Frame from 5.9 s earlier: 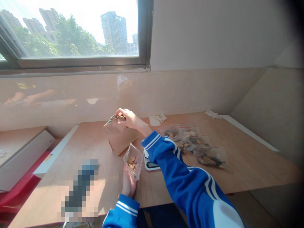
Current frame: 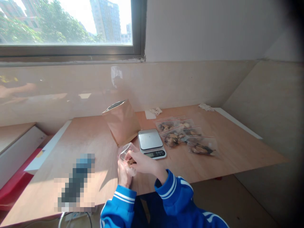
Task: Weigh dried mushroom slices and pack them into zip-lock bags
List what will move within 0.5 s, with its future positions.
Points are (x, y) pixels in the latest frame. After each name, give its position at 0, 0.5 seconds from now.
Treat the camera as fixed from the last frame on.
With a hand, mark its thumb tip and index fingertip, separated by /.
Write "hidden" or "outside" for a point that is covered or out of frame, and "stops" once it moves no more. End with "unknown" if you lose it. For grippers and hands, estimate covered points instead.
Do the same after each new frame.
handful of dried mushroom slices: (131, 161) (129, 97)
right hand: (132, 164)/(126, 162) (125, 96)/(119, 95)

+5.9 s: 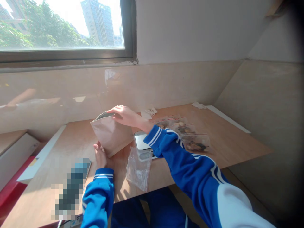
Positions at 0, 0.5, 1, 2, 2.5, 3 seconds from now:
brown kraft paper pouch: (112, 134) (113, 127) stops
clear zip-lock bag: (139, 168) (137, 169) (120, 161) (129, 169) (141, 178) (141, 178)
zip-lock bag of dried mushrooms: hidden (170, 136) (170, 136) (185, 140) (175, 140) (148, 162)
right hand: (115, 117)/(109, 116) (139, 170)/(135, 160) (123, 161)/(118, 157) (181, 146)/(183, 140) (180, 151)/(180, 142) (162, 171)/(147, 170)

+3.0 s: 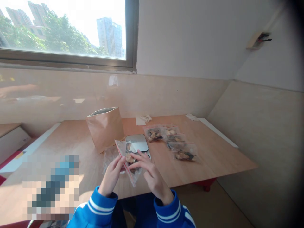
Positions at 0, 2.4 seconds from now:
zip-lock bag of dried mushrooms: (132, 161) (117, 151)
left hand: (127, 157)/(130, 157) (112, 151)/(114, 146)
right hand: (143, 171)/(130, 168) (112, 153)/(109, 143)

